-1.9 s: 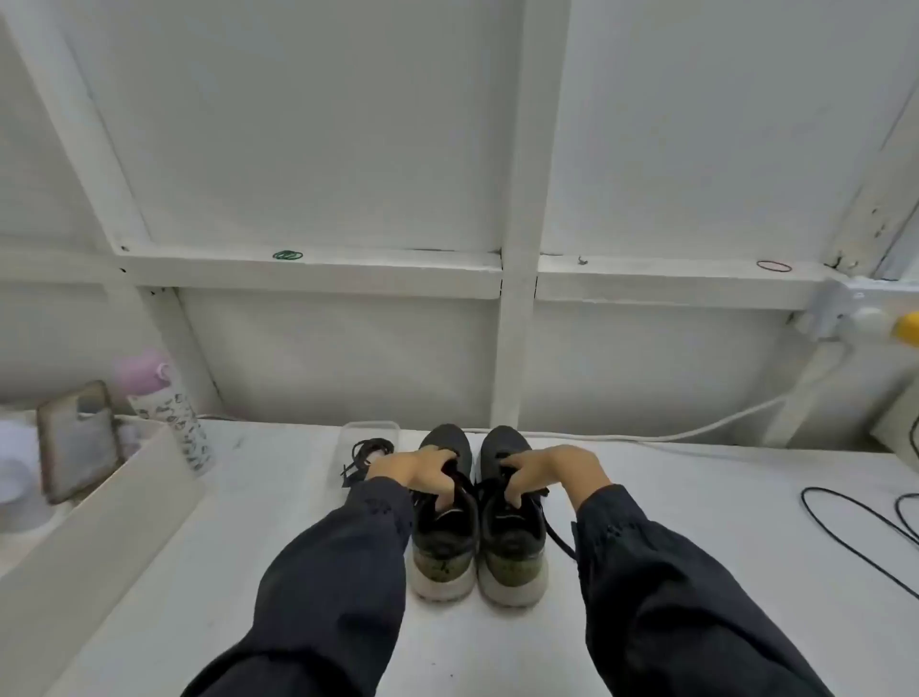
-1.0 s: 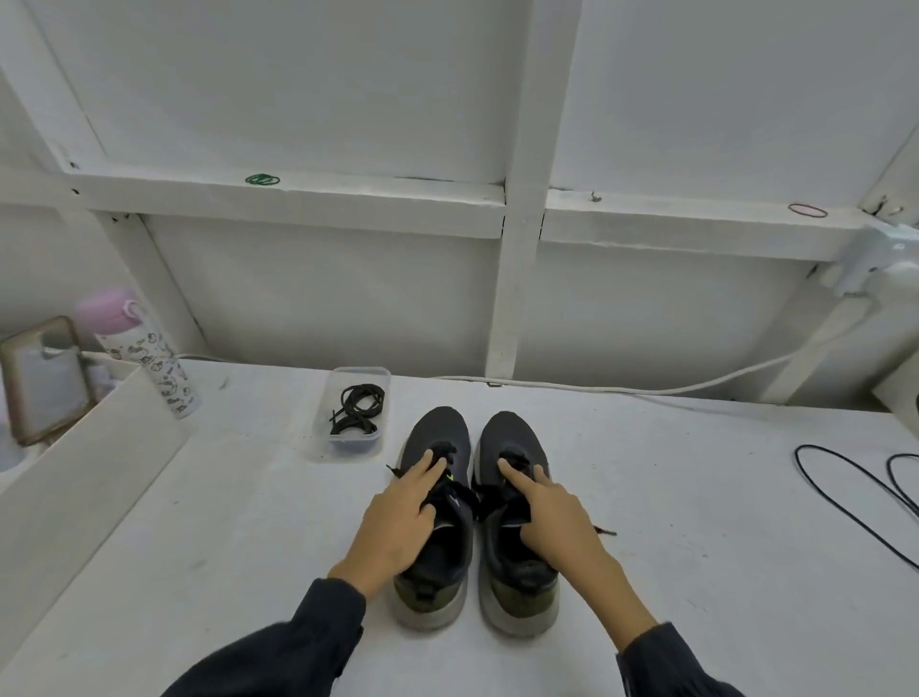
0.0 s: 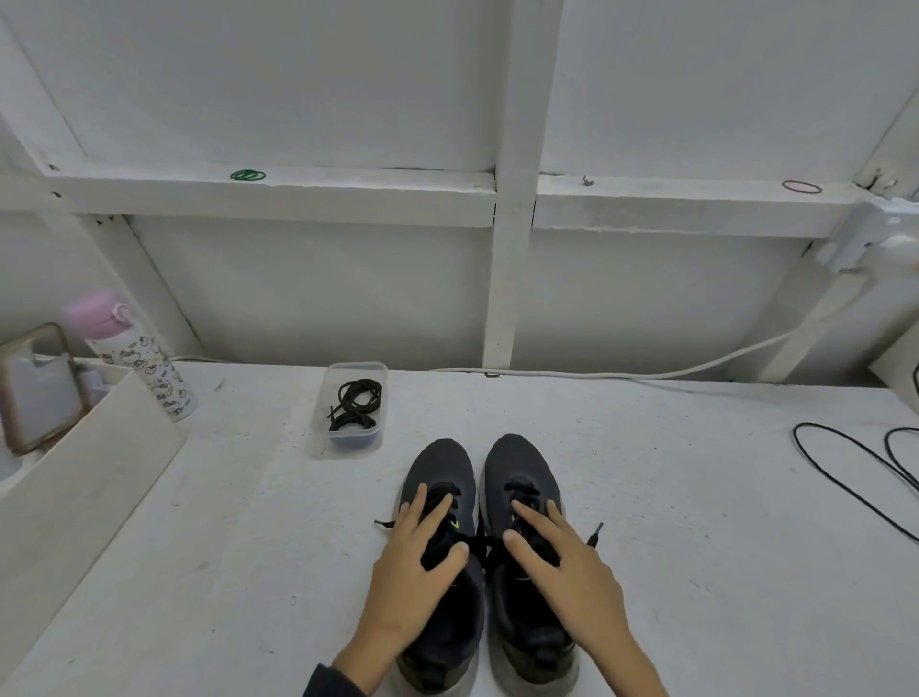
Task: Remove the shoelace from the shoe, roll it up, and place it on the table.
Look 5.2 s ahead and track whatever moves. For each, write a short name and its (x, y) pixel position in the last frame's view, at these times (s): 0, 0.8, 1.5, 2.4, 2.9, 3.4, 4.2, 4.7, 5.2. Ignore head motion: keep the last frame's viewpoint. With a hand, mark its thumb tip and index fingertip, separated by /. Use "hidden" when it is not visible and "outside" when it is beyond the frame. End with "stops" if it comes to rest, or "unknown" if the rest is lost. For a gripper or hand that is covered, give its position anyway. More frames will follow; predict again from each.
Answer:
dark gray sneaker with green heel: (438, 568) (438, 568) (438, 568) (438, 568) (438, 568) (438, 568) (373, 544) (362, 537) (357, 538)
dark gray sneaker with green heel: (527, 565) (527, 565) (527, 565) (527, 565) (527, 565) (527, 565) (553, 560) stops
clear plastic container with black laces: (352, 407) (352, 407) (352, 407) (540, 385) (594, 399) stops
flat black shoelace: (523, 526) (523, 526) (523, 526) (523, 526) (523, 526) (523, 526) (548, 532) stops
left hand: (465, 537)/(452, 484) (389, 486)/(384, 463) (378, 524)/(380, 492) (379, 524)/(380, 494) (377, 526)/(380, 495) (391, 517)/(382, 489) (358, 530)/(375, 486) (346, 529)/(369, 472) (495, 535)/(513, 518)
right hand: (503, 528)/(510, 491) (453, 418)/(453, 386) (394, 405)/(409, 374) (552, 408)/(573, 377) (581, 409)/(642, 426) (579, 421)/(592, 422) (573, 561)/(542, 509) (565, 571)/(559, 495) (597, 550)/(582, 534)

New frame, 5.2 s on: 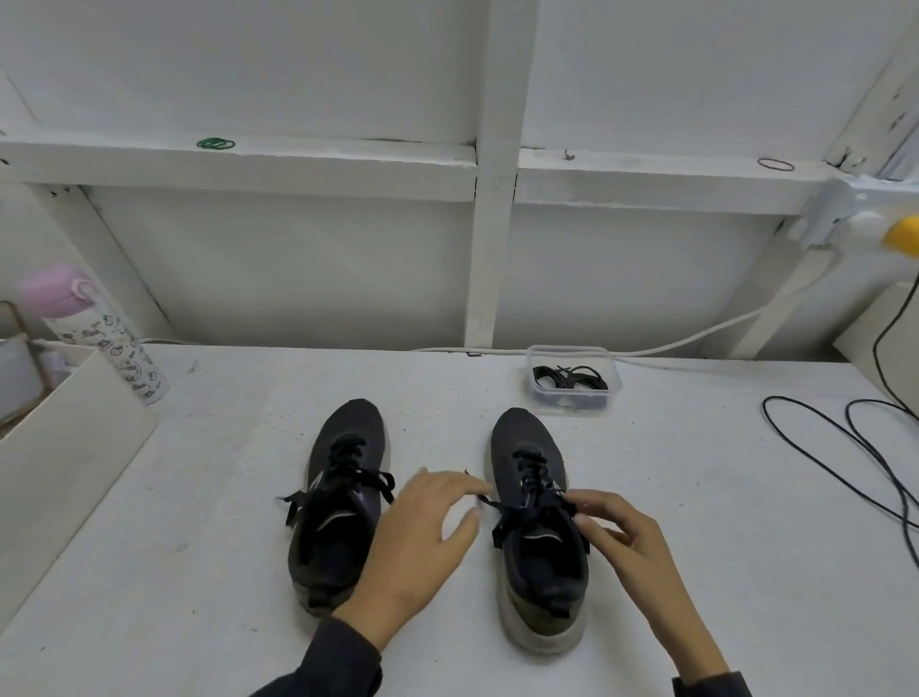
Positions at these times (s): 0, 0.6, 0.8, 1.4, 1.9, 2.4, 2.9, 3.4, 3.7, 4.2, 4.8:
flat black shoelace: (533, 500) (537, 498) (537, 495) (541, 497) (539, 483) (538, 491) (534, 492) (534, 494) (536, 490) (538, 486) (536, 480)
left hand: (479, 505)/(496, 489) (522, 509)/(523, 508) (506, 495)/(503, 500) (557, 513)/(539, 494) (478, 470)/(481, 472) (540, 519)/(531, 493) (514, 510)/(522, 490) (520, 516)/(528, 507) (532, 501)/(524, 503) (537, 487)/(529, 496) (519, 482)/(522, 483)
right hand: (578, 518)/(564, 504) (565, 501)/(559, 504) (582, 499)/(583, 506) (562, 511)/(550, 492) (621, 452)/(623, 458) (557, 508)/(558, 512) (558, 488)/(557, 496) (549, 515)/(542, 508) (546, 502)/(554, 510) (541, 504)/(545, 503) (547, 496)/(547, 481)

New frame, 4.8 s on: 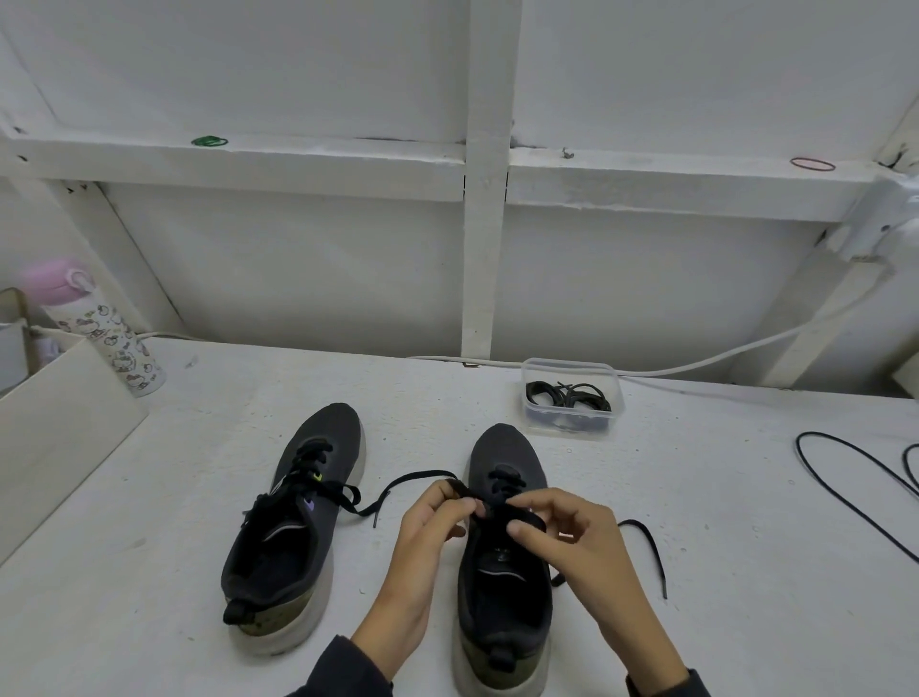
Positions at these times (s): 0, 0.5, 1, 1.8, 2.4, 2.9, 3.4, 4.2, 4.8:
flat black shoelace: (498, 506) (505, 487) (509, 482) (507, 505) (512, 504) (519, 503) stops
left hand: (475, 506)/(481, 508) (423, 483)/(410, 475) (399, 484)/(379, 442) (485, 536)/(481, 500) (491, 553)/(493, 493) (501, 540)/(502, 494) (506, 533)/(511, 491) (499, 529)/(510, 494) (499, 530)/(510, 497)
right hand: (508, 525)/(507, 508) (601, 496)/(610, 465) (686, 490)/(705, 452) (538, 548)/(532, 541) (534, 511)/(530, 518) (556, 497)/(554, 509) (561, 501)/(560, 516) (529, 538)/(537, 549) (535, 531)/(551, 552)

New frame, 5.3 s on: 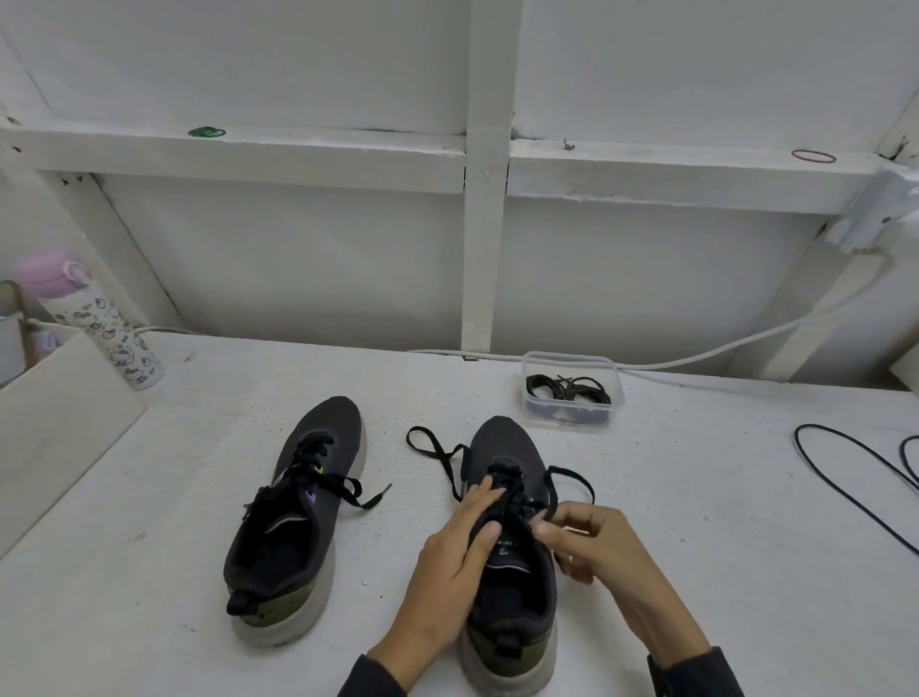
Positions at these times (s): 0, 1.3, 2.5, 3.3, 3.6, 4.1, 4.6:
left hand: (500, 521)/(508, 485) (499, 522)/(510, 488) (530, 523)/(521, 540) (531, 534)/(522, 542) (532, 525)/(519, 539) (536, 533)/(528, 531) (539, 521)/(528, 533)
right hand: (531, 526)/(540, 546) (536, 530)/(524, 524) (536, 520)/(521, 512) (538, 526)/(527, 521) (541, 523)/(533, 528) (543, 516)/(533, 531) (544, 511)/(543, 539)

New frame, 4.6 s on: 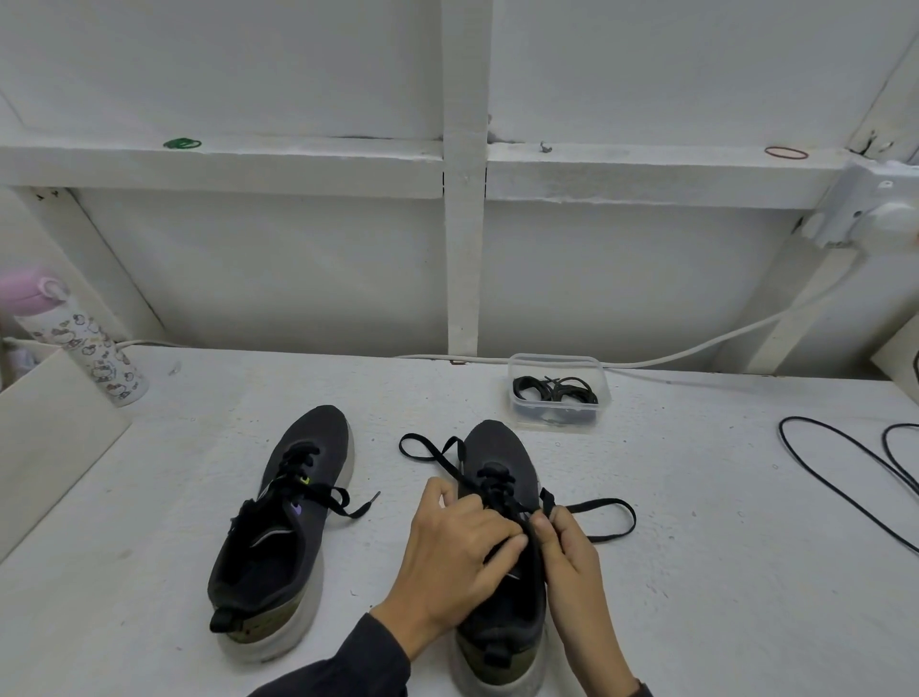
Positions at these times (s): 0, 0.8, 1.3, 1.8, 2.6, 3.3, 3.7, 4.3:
flat black shoelace: (508, 502) (508, 501) (507, 499) (511, 497) (497, 503) (494, 501) stops
left hand: (525, 525)/(515, 537) (526, 535)/(530, 535) (532, 537)/(530, 534) (526, 548)/(528, 514) (481, 524)/(484, 528) (481, 522)/(478, 535) (463, 487)/(461, 508) (464, 490)/(455, 520)
right hand: (531, 514)/(530, 542) (534, 532)/(516, 522) (534, 521)/(516, 526) (553, 510)/(544, 535) (498, 537)/(502, 499) stops

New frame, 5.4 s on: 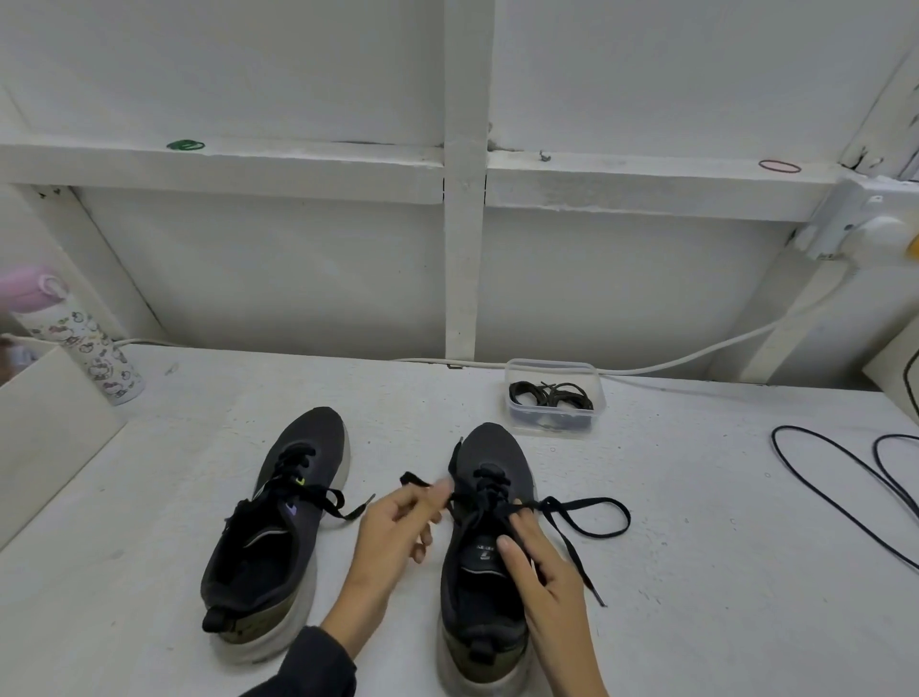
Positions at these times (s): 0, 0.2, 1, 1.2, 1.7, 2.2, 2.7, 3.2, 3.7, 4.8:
left hand: (446, 485)/(446, 514) (451, 498)/(447, 517) (379, 450)/(391, 458) (438, 488)/(448, 503) (435, 482)/(448, 495) (457, 526)/(463, 531) (454, 515)/(460, 535) (450, 514)/(454, 535) (436, 506)/(443, 527) (472, 543)/(480, 494)
right hand: (494, 543)/(500, 503) (498, 546)/(500, 506) (500, 547)/(500, 509) (500, 546)/(500, 510) (497, 550)/(504, 512) (478, 540)/(477, 538) (469, 534)/(473, 523) (459, 543)/(461, 524) (474, 525)/(476, 484) (500, 509)/(505, 515)

